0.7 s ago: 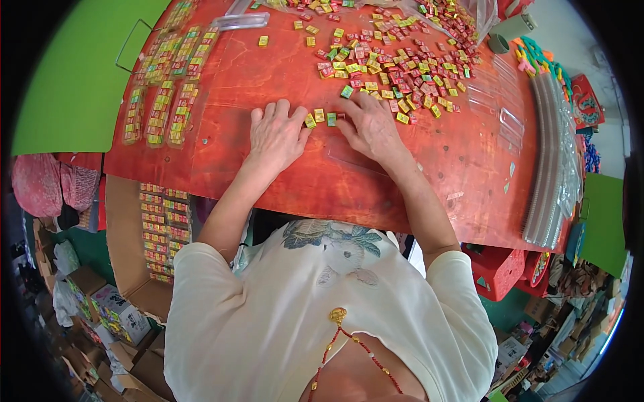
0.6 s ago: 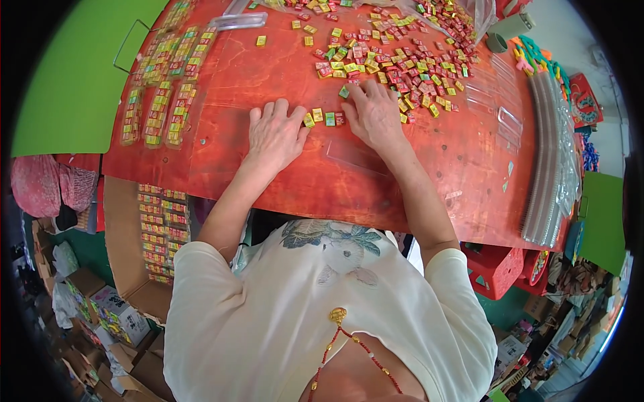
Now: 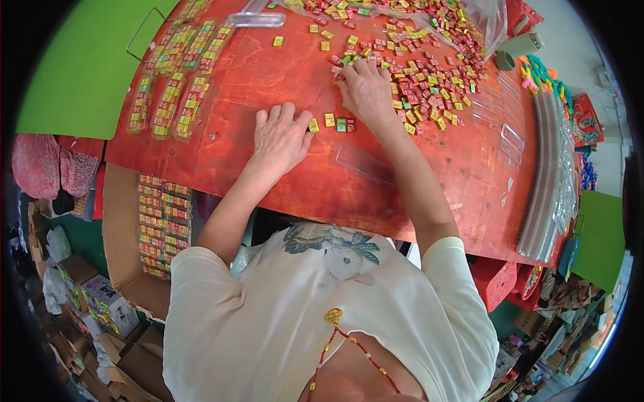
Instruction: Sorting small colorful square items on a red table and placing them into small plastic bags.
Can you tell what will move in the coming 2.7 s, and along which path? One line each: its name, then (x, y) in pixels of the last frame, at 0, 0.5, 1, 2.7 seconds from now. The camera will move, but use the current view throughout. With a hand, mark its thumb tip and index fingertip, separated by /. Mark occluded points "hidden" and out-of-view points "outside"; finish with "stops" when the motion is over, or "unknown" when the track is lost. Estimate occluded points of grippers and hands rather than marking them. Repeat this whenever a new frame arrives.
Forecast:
red square candy: (337, 73) (314, 119) (318, 120) hidden
left hand: (307, 134)/(305, 122) (298, 130)/(296, 117) (316, 136)/(316, 104) (325, 130)/(330, 110)
right hand: (341, 85)/(342, 76) (332, 131)/(340, 118) (348, 131)/(350, 116) (357, 131)/(358, 113)

